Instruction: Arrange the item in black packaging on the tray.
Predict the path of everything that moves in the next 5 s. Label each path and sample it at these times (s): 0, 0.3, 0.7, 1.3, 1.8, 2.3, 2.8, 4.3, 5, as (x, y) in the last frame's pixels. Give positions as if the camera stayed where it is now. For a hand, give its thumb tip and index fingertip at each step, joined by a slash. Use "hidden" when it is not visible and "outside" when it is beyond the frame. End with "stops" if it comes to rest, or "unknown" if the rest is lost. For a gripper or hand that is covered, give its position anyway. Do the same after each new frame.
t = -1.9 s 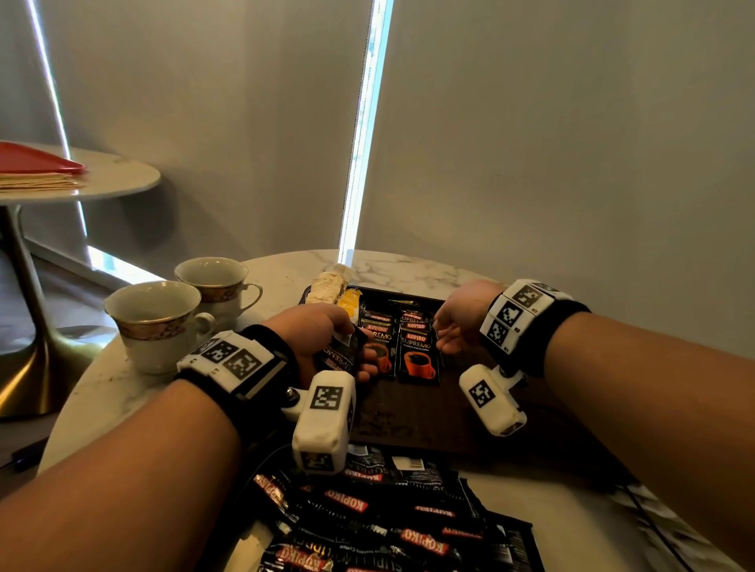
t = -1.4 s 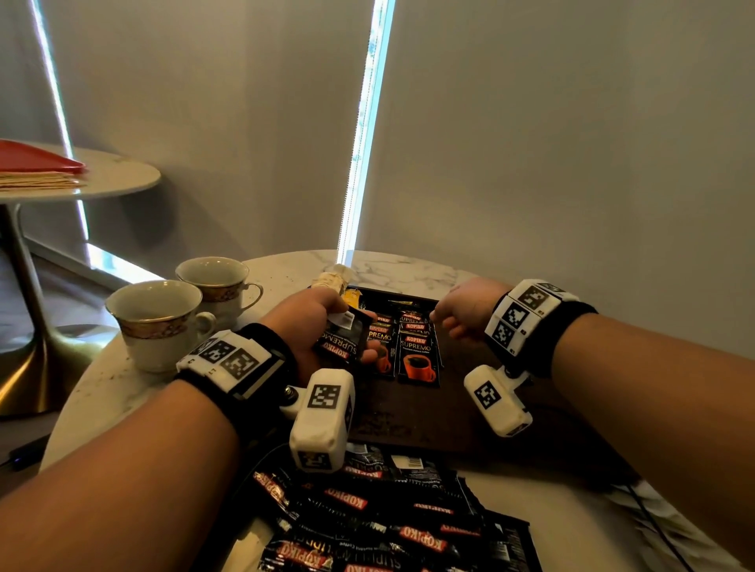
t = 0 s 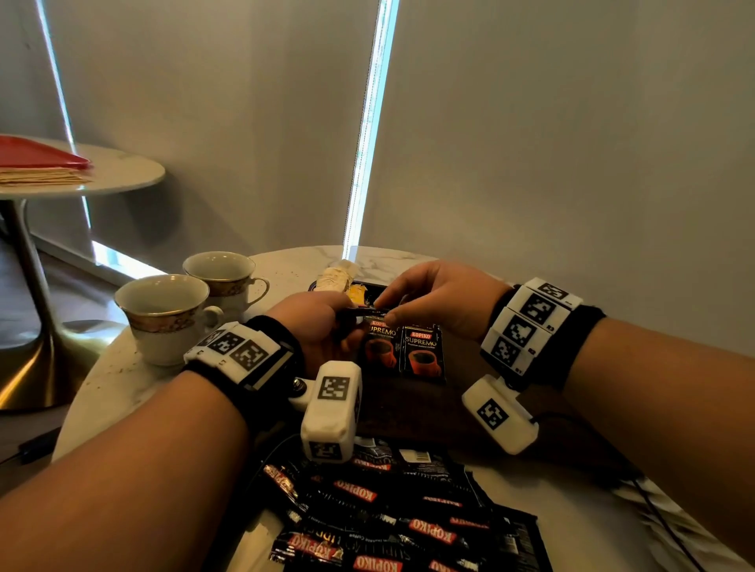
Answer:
black Kopiko coffee sachet: (360, 314) (367, 307) (389, 303) (380, 355) stops
stack of black Kopiko sachets: hidden hidden hidden hidden hidden hidden (444, 515) (499, 523) (523, 315)
left hand: (350, 311)/(358, 317) (356, 313)/(368, 316) (352, 292)/(360, 313) (359, 307)/(367, 332) (365, 315)/(373, 341) (367, 318)/(374, 342) (340, 284)/(353, 297) (349, 281)/(368, 295) (355, 258)/(375, 282)
right hand: (382, 321)/(375, 308) (386, 305)/(386, 300) (410, 286)/(411, 284) (398, 332)/(401, 334) (400, 327)/(402, 326) (408, 326)/(407, 330) (404, 349)/(408, 345) outside/(451, 493) (537, 313)/(517, 299)

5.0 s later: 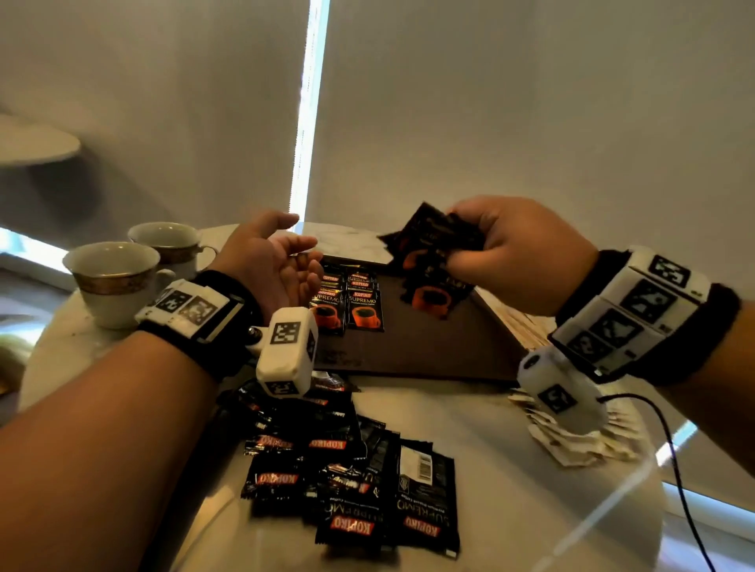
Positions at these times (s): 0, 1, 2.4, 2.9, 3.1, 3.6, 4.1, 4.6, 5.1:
stack of black Kopiko sachets: (432, 259) (337, 258) (312, 263) (328, 270) (332, 271) (331, 265) (284, 237) (287, 245) (288, 246)
small bunch of black Kopiko sachets: (423, 495) (423, 495) (437, 336) (353, 261) (353, 263) hidden hidden hidden hidden
small bunch of black Kopiko sachets: (354, 509) (354, 509) (354, 509) (354, 509) (354, 509) (354, 509) (354, 509) (383, 456) (405, 455)
left hand: (298, 223)/(317, 244) (343, 218)/(378, 241) (314, 227)/(334, 241) (353, 242)/(379, 258) (347, 225)/(380, 248) (345, 237)/(369, 247) (280, 208)/(318, 227) (287, 216)/(321, 233) (287, 218)/(323, 236)
right hand: (441, 257)/(426, 246) (314, 292)/(325, 243) (441, 377)/(433, 303) (329, 309)/(347, 231) (320, 320)/(340, 213) (314, 321)/(335, 209) outside/(338, 413) (388, 519)/(373, 401) (397, 533)/(384, 397)

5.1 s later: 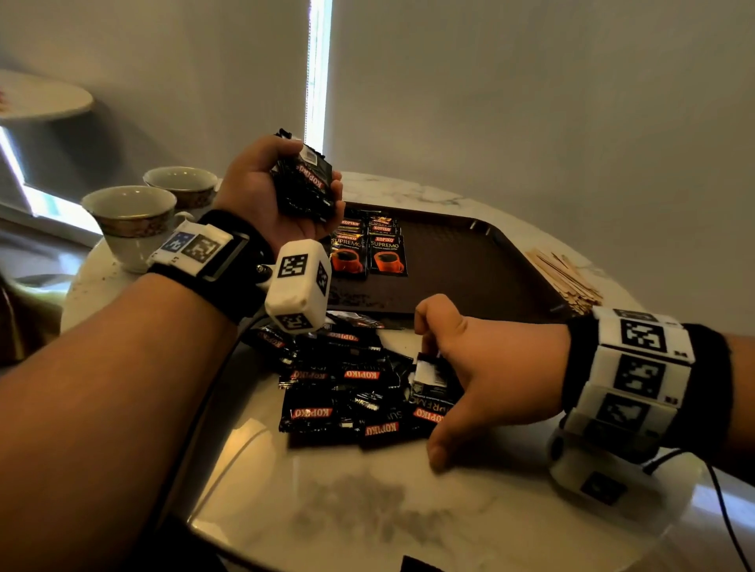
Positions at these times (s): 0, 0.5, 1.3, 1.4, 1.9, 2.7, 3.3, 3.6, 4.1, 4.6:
stack of black Kopiko sachets: (304, 180) (320, 188) (311, 165) (308, 164) (337, 143) (322, 167) (308, 164) (306, 160) (309, 163) (288, 161)
small bunch of black Kopiko sachets: (432, 389) (454, 387) (338, 149) (330, 154) hidden hidden hidden hidden hidden hidden
black Kopiko coffee sachet: hidden hidden hidden hidden hidden hidden (322, 135) (329, 132) (356, 142) (321, 135)
left hand: (302, 146)/(341, 170) (331, 168)/(346, 173) (317, 125)/(364, 141) (315, 128)/(355, 145) (331, 112)/(378, 132) (329, 138)/(359, 157) (303, 119)/(340, 146) (305, 117)/(338, 137) (325, 130)/(358, 141) (313, 148)/(325, 155)
right hand: (424, 459)/(409, 334) (462, 436)/(421, 344) (301, 207)/(317, 116) (294, 215)/(300, 104) (321, 181)/(327, 75) (308, 204)/(322, 95) (340, 168)/(323, 137) (345, 143)/(323, 137) (358, 118)/(349, 138) (312, 177)/(319, 145)

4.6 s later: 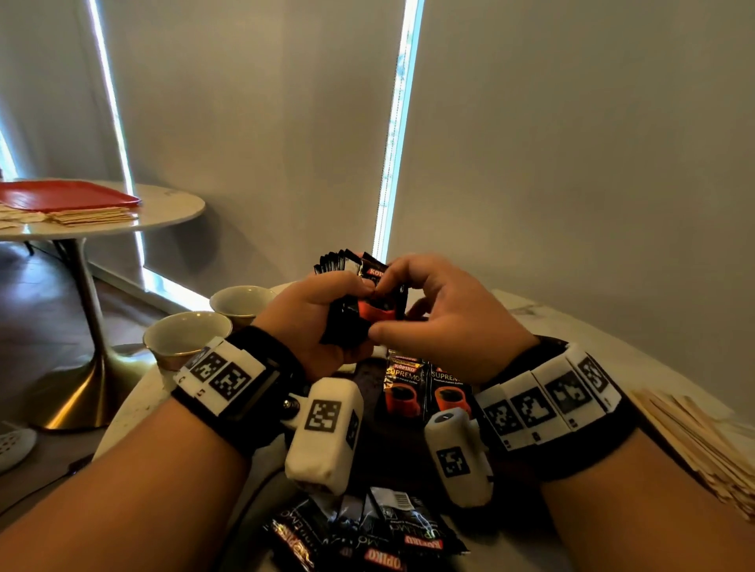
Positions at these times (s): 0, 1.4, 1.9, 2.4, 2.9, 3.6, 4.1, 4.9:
stack of black Kopiko sachets: (344, 301) (277, 261) (332, 299) (337, 308) (332, 310) (315, 298) (299, 280) (295, 279)
black Kopiko coffee sachet: (379, 295) (341, 359) (347, 374) (347, 374) (347, 374) (347, 374) hidden hidden
black Kopiko coffee sachet: hidden (267, 253) (337, 290) (349, 304) (372, 287) (366, 310) (357, 369) (353, 365)
left hand: (372, 288)/(385, 293) (262, 212)/(305, 233) (329, 270)/(348, 265) (342, 282)/(364, 296) (351, 282)/(372, 284) (338, 271)/(347, 286) (297, 252)/(318, 251) (293, 250)/(315, 249)
right hand: (367, 328)/(379, 289) (334, 387)/(331, 352) (360, 310)/(362, 271) (345, 342)/(342, 287) (379, 278)/(382, 265) (359, 340)/(368, 301) (362, 391)/(356, 348) (358, 386)/(357, 352)

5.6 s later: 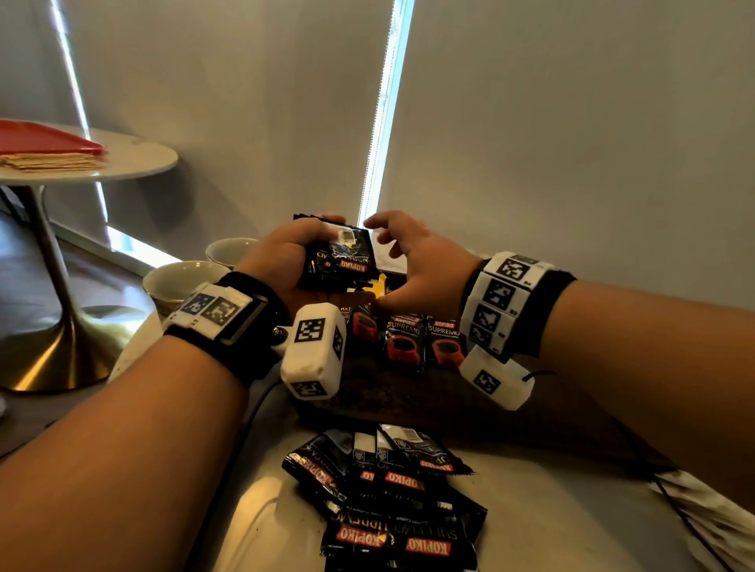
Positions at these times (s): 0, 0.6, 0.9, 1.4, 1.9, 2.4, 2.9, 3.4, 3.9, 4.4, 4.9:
stack of black Kopiko sachets: (336, 256) (330, 271) (337, 263) (336, 268) (317, 249) (286, 219) (285, 221) (285, 223) (313, 237) (332, 260) (330, 260)
black Kopiko coffee sachet: (347, 254) (353, 254) (381, 250) (371, 267) (388, 256) (346, 312) (342, 317) (345, 311) (353, 339) stops
black Kopiko coffee sachet: hidden hidden hidden hidden hidden (284, 210) (281, 212) (284, 214) (316, 226) (345, 241) (371, 251)
left hand: (338, 237)/(353, 225) (341, 237)/(357, 256) (356, 242)/(371, 241) (357, 255)/(372, 263) (329, 203)/(341, 221) (265, 162)/(310, 185) (259, 163)/(303, 185) (265, 164)/(306, 193) (307, 213)/(333, 202) (335, 236)/(348, 253) (356, 241)/(373, 245)
right hand: (368, 303)/(365, 223) (382, 255)/(368, 252) (400, 219)/(390, 241) (361, 296)/(367, 263) (376, 281)/(384, 254) (339, 338)/(335, 300) (330, 341)/(330, 308) (331, 344)/(329, 302) (370, 271)/(371, 255) (369, 257)/(357, 243) (386, 221)/(384, 214)

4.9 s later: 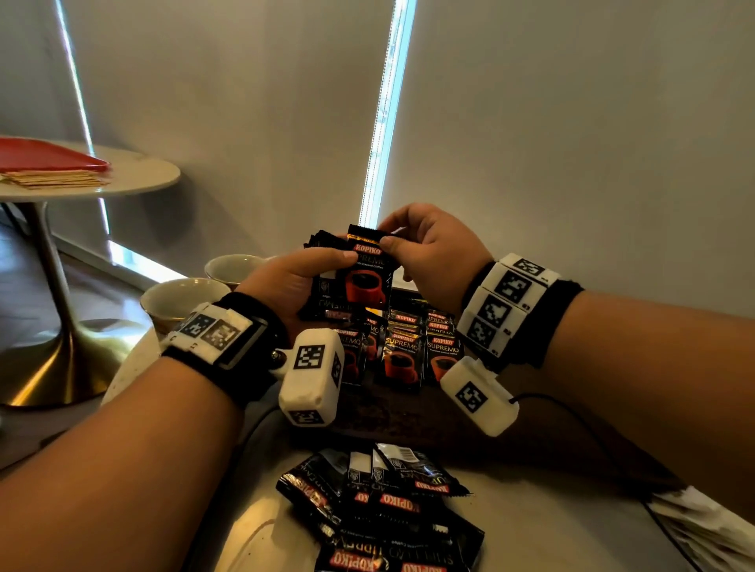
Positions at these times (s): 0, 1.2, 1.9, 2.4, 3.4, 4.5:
stack of black Kopiko sachets: (327, 277) (302, 253) (300, 250) (303, 266) (330, 274) (327, 281)
black Kopiko coffee sachet: (367, 269) (358, 345) (354, 341) (352, 346) (356, 353) (356, 353)
black Kopiko coffee sachet: hidden (305, 251) (302, 250) (302, 257) (340, 271) (366, 281)
left hand: (353, 258)/(370, 262) (308, 221)/(309, 214) (306, 216)/(308, 215) (303, 204)/(315, 233) (336, 254)/(350, 260) (352, 271)/(367, 272)
right hand: (382, 239)/(380, 232) (359, 375)/(352, 324) (348, 369)/(345, 327) (354, 366)/(357, 331) (363, 299)/(348, 269) (373, 257)/(380, 241)

